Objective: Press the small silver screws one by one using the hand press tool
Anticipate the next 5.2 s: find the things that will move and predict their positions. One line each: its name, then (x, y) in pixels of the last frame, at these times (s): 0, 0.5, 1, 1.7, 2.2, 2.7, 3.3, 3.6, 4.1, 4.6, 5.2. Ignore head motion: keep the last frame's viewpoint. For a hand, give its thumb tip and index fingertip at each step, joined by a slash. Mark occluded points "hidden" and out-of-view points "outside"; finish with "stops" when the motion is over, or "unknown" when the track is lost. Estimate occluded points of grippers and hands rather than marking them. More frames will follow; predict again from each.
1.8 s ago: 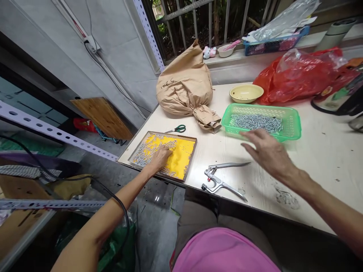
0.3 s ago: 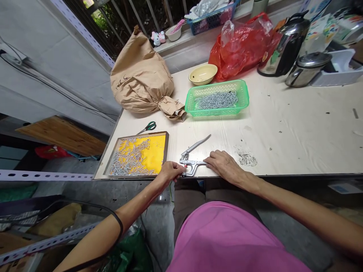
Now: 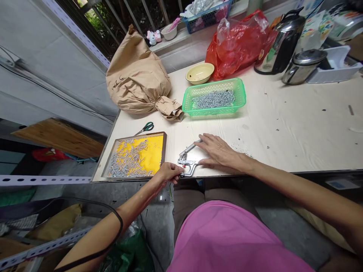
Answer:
silver hand press pliers: (191, 160) (191, 159) (195, 158) (203, 158) (192, 157) (186, 164) (182, 172) (181, 173) (174, 174) (181, 163) (189, 162)
small silver screw: (184, 171) (184, 171) hidden hidden hidden hidden hidden hidden (156, 133) hidden hidden
left hand: (187, 170)/(182, 173) (188, 170)/(181, 173) (193, 168)/(194, 157) (204, 164)/(204, 159) (209, 170)/(212, 162) (218, 182)/(216, 168) (219, 189)/(217, 174) (218, 189)/(216, 174) (179, 170)/(181, 161) (141, 161)/(144, 163) (183, 166)/(183, 167)
right hand: (199, 162)/(196, 144) (199, 165)/(195, 146) (200, 163)/(194, 150) (210, 163)/(210, 162) (209, 149)/(211, 148) (183, 166)/(185, 167) (181, 176)/(182, 178) (182, 175)/(181, 179) (165, 136)/(155, 136) (202, 113)/(192, 110) (204, 169)/(203, 167)

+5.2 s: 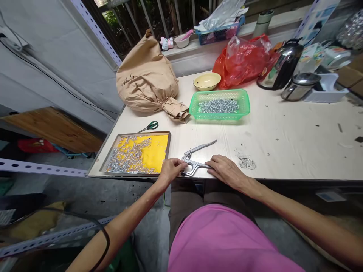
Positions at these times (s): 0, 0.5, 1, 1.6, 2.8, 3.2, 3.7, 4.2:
silver hand press pliers: (195, 161) (197, 159) (197, 159) (196, 159) (197, 160) (206, 160) (205, 156) (205, 153)
left hand: (188, 164)/(187, 166) (189, 165)/(185, 170) (188, 165)/(184, 170) (189, 169)/(183, 174) (189, 166)/(183, 171) (206, 166)/(211, 152) (207, 161)/(205, 153) (207, 157)/(205, 151)
right hand: (209, 170)/(207, 168) (211, 168)/(210, 168) (211, 168)/(209, 168) (211, 168)/(210, 167) (209, 166)/(210, 156) (211, 170)/(209, 155) (212, 160)/(211, 153) (211, 155)/(211, 150)

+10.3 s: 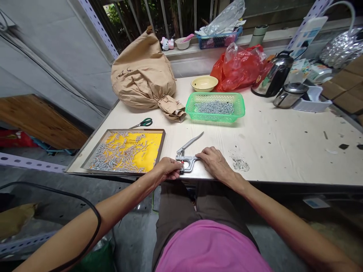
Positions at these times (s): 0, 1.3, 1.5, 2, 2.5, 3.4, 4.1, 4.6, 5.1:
silver hand press pliers: (188, 156) (194, 164) (195, 165) (199, 158) (198, 156) (188, 161) (187, 162) (184, 160) (196, 170)
small silver screw: (182, 166) (183, 175) hidden hidden hidden hidden hidden hidden hidden
left hand: (187, 166)/(182, 168) (185, 175)/(183, 179) (196, 173)/(192, 161) (199, 166)/(196, 154) (197, 161)/(195, 155) (211, 173)/(208, 163) (180, 156)/(183, 152) (145, 148)/(147, 150) (152, 154)/(156, 155)

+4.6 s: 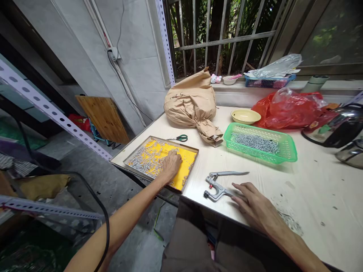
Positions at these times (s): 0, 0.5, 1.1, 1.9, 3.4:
silver hand press pliers: (220, 187) (229, 203) (228, 187) (231, 187) (228, 187)
small silver screw: hidden hidden (217, 188) (225, 195) (224, 200)
left hand: (180, 160)/(180, 163) (185, 168)/(188, 170) (218, 189)/(217, 189) (229, 194)/(224, 198) (232, 200)/(223, 203)
right hand: (237, 197)/(232, 186) (245, 220)/(236, 206) (244, 195)/(238, 189) (246, 192)/(240, 189) (240, 194)/(242, 180)

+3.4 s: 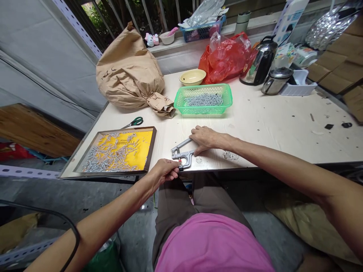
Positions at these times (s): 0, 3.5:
right hand: (194, 154)/(195, 142) (195, 159)/(201, 149)

